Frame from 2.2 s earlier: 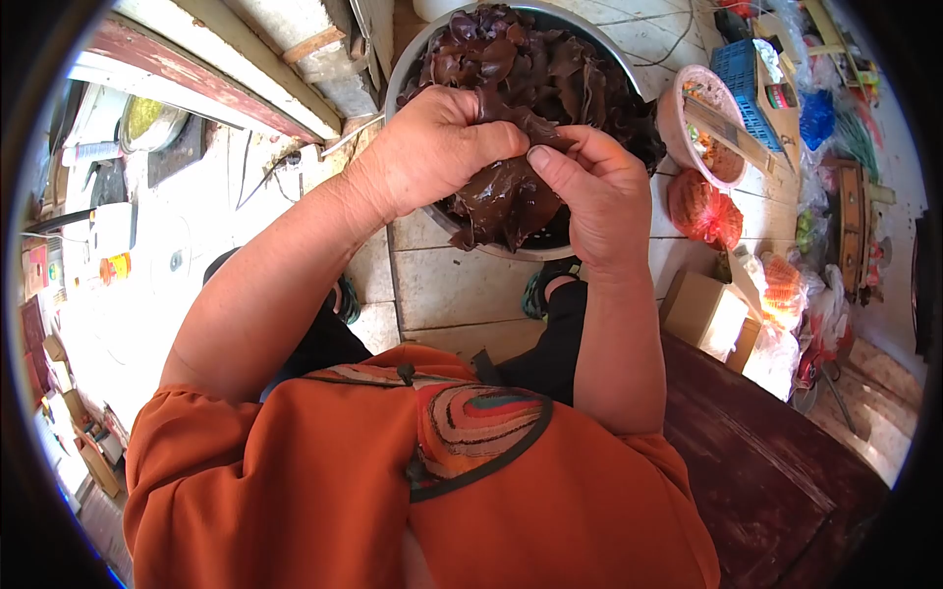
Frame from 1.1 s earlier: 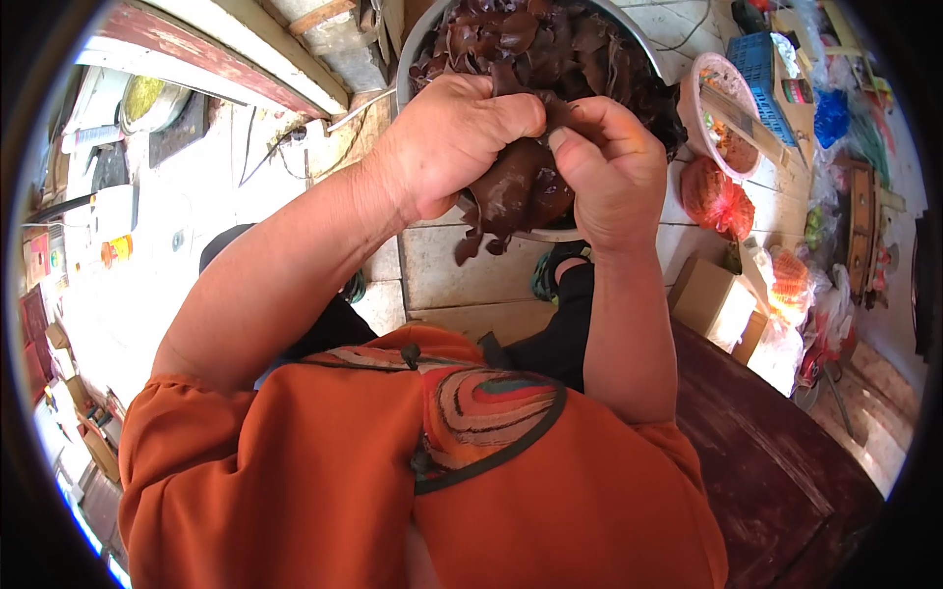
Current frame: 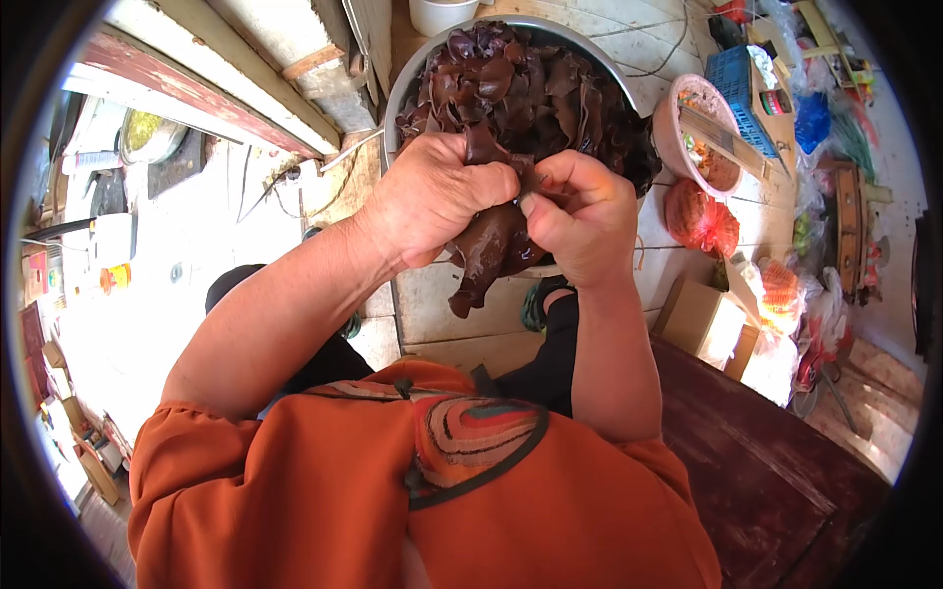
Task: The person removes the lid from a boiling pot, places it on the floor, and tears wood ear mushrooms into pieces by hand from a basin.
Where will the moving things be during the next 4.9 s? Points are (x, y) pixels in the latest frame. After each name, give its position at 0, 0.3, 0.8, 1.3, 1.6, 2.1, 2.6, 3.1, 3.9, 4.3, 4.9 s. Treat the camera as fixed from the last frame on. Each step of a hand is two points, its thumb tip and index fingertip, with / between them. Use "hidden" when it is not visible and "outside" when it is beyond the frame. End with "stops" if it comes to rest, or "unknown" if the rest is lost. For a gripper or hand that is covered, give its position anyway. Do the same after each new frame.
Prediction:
brown wood ear mushroom: (494, 228) (492, 224) (514, 192) (510, 206) (483, 214) (489, 187) (470, 173) (499, 176) (516, 180) (516, 182) (507, 206)
left hand: (514, 186)/(526, 175) (510, 164)/(527, 166) (505, 129)/(522, 133) (519, 199)/(529, 173) (513, 194)/(519, 159) (515, 155)/(509, 145) (493, 124)/(494, 117) (511, 142)/(534, 123) (516, 152)/(535, 141) (518, 151)/(535, 141) (519, 174)/(524, 172)
right hand: (526, 201)/(532, 194) (520, 187)/(523, 174) (558, 152)/(547, 139) (553, 160)/(541, 152) (523, 176)/(519, 175) (568, 150)/(557, 143) (605, 134)/(602, 128) (564, 158)/(558, 156) (533, 167)/(528, 140) (540, 160)/(545, 147) (530, 183)/(535, 174)

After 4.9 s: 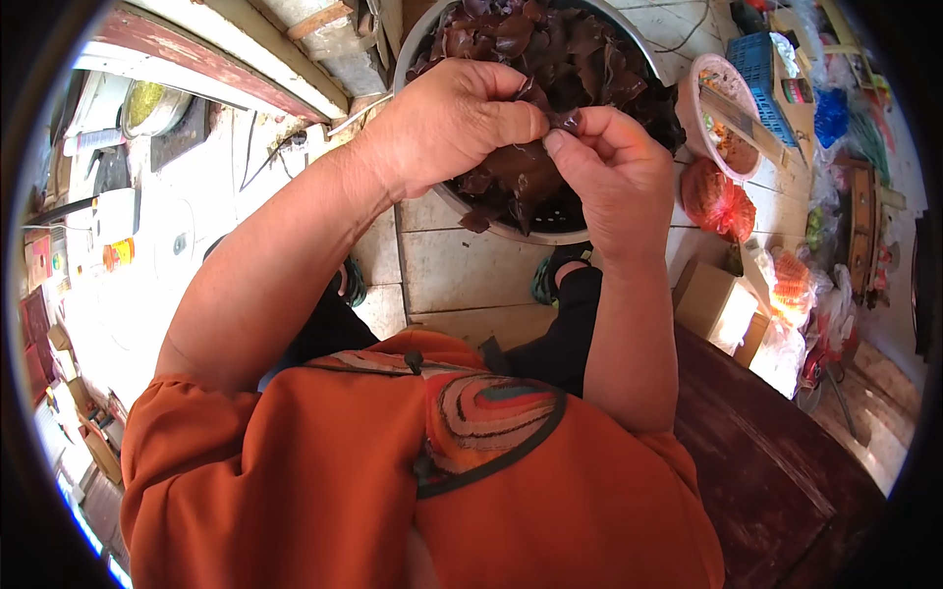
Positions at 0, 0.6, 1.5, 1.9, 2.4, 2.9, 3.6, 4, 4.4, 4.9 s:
brown wood ear mushroom: (528, 162) (532, 154) (547, 149) (529, 154) (538, 148) (531, 139) (545, 119) (553, 100) (566, 100) (605, 121)
left hand: (542, 127)/(547, 126) (538, 94)/(545, 98) (554, 93)/(566, 93) (546, 110)/(553, 103) (543, 99)/(552, 93) (540, 112)/(544, 87) (528, 101)/(518, 58) (532, 75)/(518, 42) (535, 68)/(530, 39) (510, 91)/(525, 58)
right hand: (553, 138)/(558, 129) (570, 118)/(574, 102) (586, 108)/(583, 101) (567, 123)/(566, 98) (575, 116)/(579, 95) (557, 135)/(569, 92) (566, 113)/(581, 90) (581, 93)/(597, 80) (598, 89)/(612, 73) (631, 107)/(639, 79)

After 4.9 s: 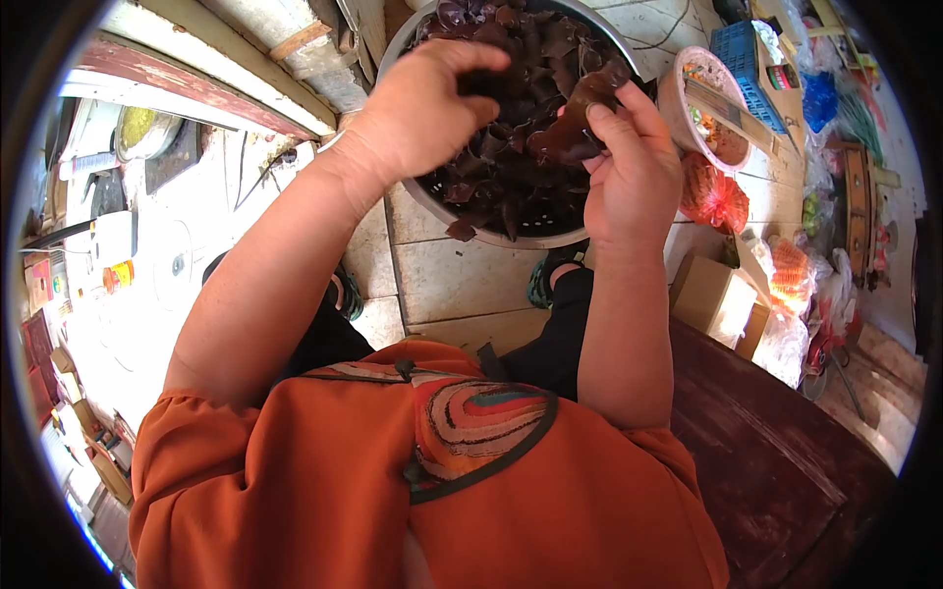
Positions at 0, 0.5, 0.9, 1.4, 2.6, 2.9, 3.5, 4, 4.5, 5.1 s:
brown wood ear mushroom: (578, 121) (530, 141) (516, 147) (519, 127) (514, 116) (517, 125) (518, 131) (521, 131) (525, 139) (532, 123)
left hand: (483, 98)/(495, 65) (530, 122)/(531, 105) (529, 112)/(529, 104) (541, 97)/(556, 87) (519, 119)/(545, 90) (520, 118)/(532, 102) (519, 119)/(526, 110) (520, 110)/(526, 113) (521, 122)/(526, 130) (516, 101)/(520, 100)
right hand: (603, 104)/(610, 76) (572, 131)/(586, 66) (569, 125)/(583, 70) (547, 114)/(529, 98) (548, 126)/(550, 113) (558, 124)/(553, 110) (542, 126)/(540, 112) (533, 128)/(541, 110) (533, 132)/(539, 126) (552, 112)/(544, 100)

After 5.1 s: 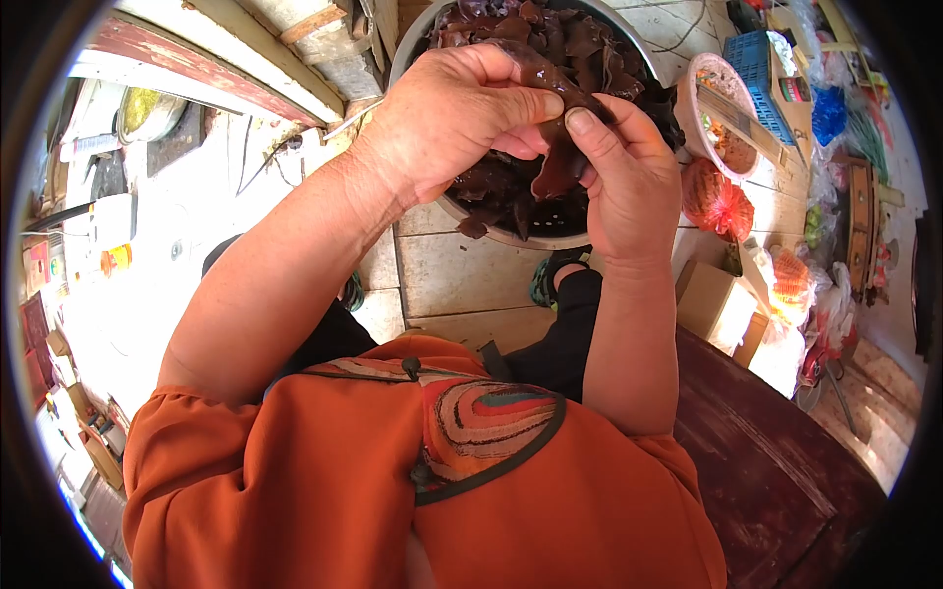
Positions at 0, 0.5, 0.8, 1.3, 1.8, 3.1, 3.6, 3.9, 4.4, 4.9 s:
brown wood ear mushroom: (560, 124) (583, 130) (611, 126) (592, 84) hidden hidden hidden hidden hidden hidden
left hand: (546, 101)/(548, 99) (536, 78)/(545, 80) (521, 68)/(524, 69) (515, 56)/(529, 33) (460, 68)/(458, 63) (448, 107)/(434, 95) (526, 172)/(532, 144) (536, 169)/(551, 97) (507, 118)/(533, 64) (515, 132)/(537, 71)
right hand: (582, 115)/(573, 101) (603, 105)/(603, 93) (631, 99)/(623, 91) (620, 92)/(630, 63) (531, 166)/(531, 146) (569, 187)/(573, 183) (611, 136)/(623, 117) (580, 141)/(613, 96) (514, 107)/(536, 68) (682, 131)/(690, 116)

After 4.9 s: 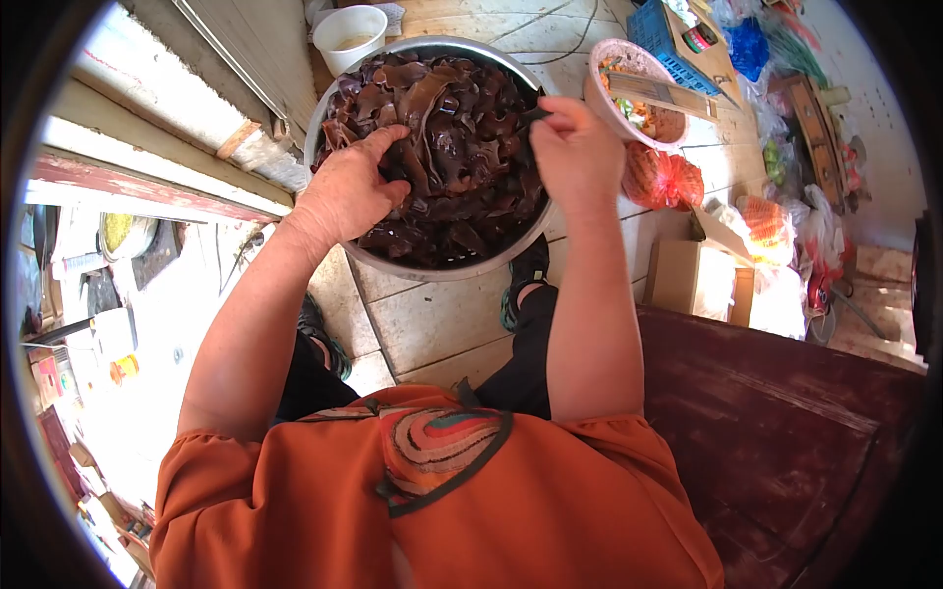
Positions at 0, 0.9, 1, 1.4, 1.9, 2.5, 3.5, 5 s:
large dark wood ear mushroom: (533, 130) (533, 116) (508, 115) (421, 134) (371, 149) (383, 210) (392, 201) (392, 201)
left hand: (395, 187)/(400, 130) (427, 210)/(445, 159) (435, 198)/(438, 144) (382, 142)/(383, 71) (346, 144)/(358, 98) (388, 139)/(401, 142) (376, 157)/(385, 150) (384, 156)/(389, 140)
right hand: (537, 127)/(544, 110) (554, 116)/(552, 88) (543, 113)/(540, 71) (440, 132)/(436, 89) (432, 132)/(425, 92) (406, 152)/(403, 87) (422, 145)/(413, 114) (420, 148)/(421, 136)

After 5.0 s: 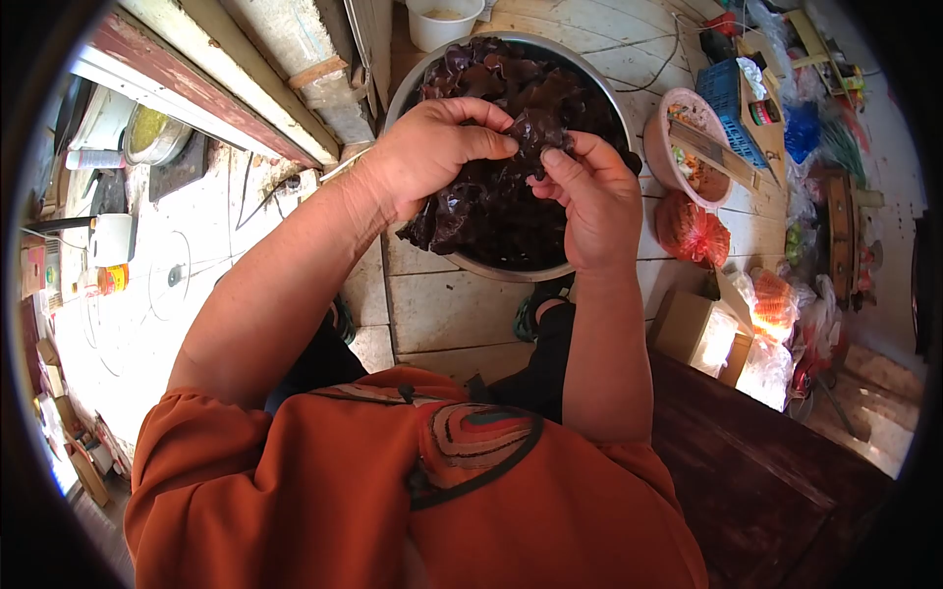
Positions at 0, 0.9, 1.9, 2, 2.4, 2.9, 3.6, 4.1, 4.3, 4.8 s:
large dark wood ear mushroom: (483, 188) (470, 211) (473, 188) (463, 186) (466, 188) (479, 190) (450, 159) (476, 162) (509, 183) (488, 207)
left hand: (513, 147)/(515, 131) (517, 175)/(520, 173) (493, 116)/(497, 120) (484, 108)/(488, 112) (490, 108)/(507, 121) (491, 102)/(513, 113) (461, 66)/(476, 77) (467, 138)/(502, 79) (501, 171)/(540, 115) (515, 167)/(523, 159)
right hand: (550, 153)/(549, 140) (533, 180)/(533, 173) (551, 145)/(559, 137) (566, 141)/(573, 134) (553, 170)/(560, 153) (529, 181)/(528, 179) (483, 263)/(496, 242) (530, 211)/(534, 189) (510, 188)/(518, 143) (535, 165)/(528, 146)

